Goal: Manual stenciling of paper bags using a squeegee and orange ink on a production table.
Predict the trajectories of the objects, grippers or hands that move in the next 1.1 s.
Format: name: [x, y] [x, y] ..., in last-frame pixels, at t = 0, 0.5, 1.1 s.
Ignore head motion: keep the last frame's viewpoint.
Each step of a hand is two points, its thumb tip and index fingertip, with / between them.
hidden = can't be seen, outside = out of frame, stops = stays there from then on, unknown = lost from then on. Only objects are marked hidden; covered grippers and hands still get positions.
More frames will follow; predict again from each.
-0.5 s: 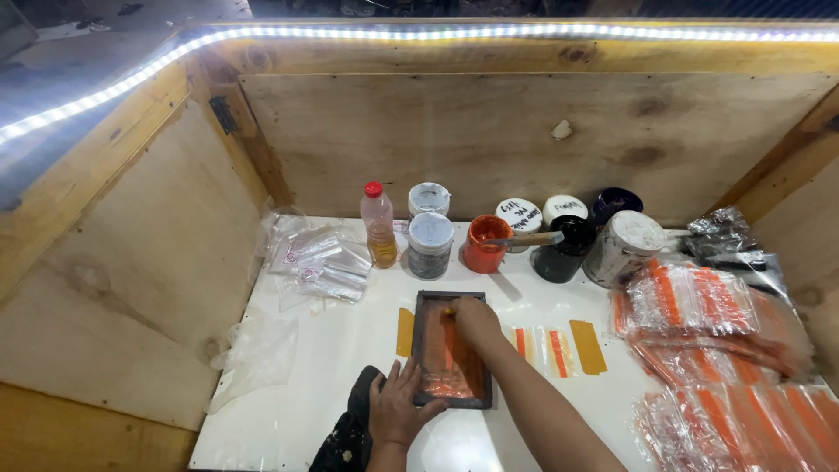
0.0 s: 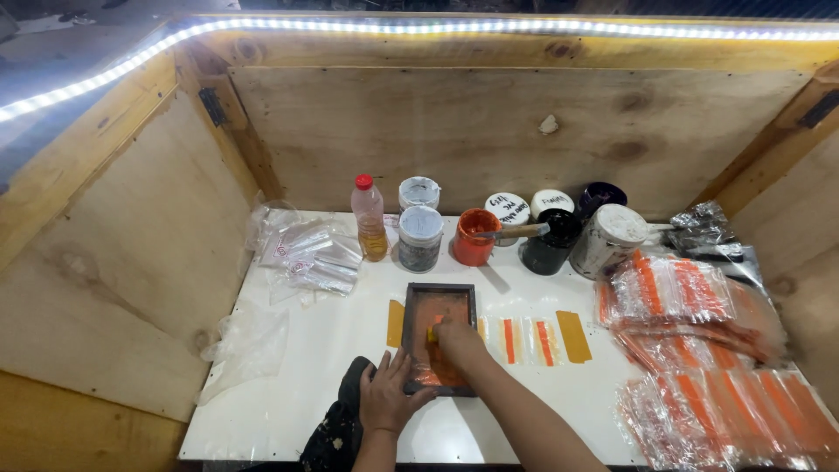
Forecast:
small yellow squeegee: [434, 336] [435, 375] [443, 379]
left hand: [435, 390]/[409, 358] [435, 389]/[408, 351] [415, 355]/[389, 349]
right hand: [442, 368]/[437, 342] [437, 396]/[440, 384] [536, 367]/[551, 341]

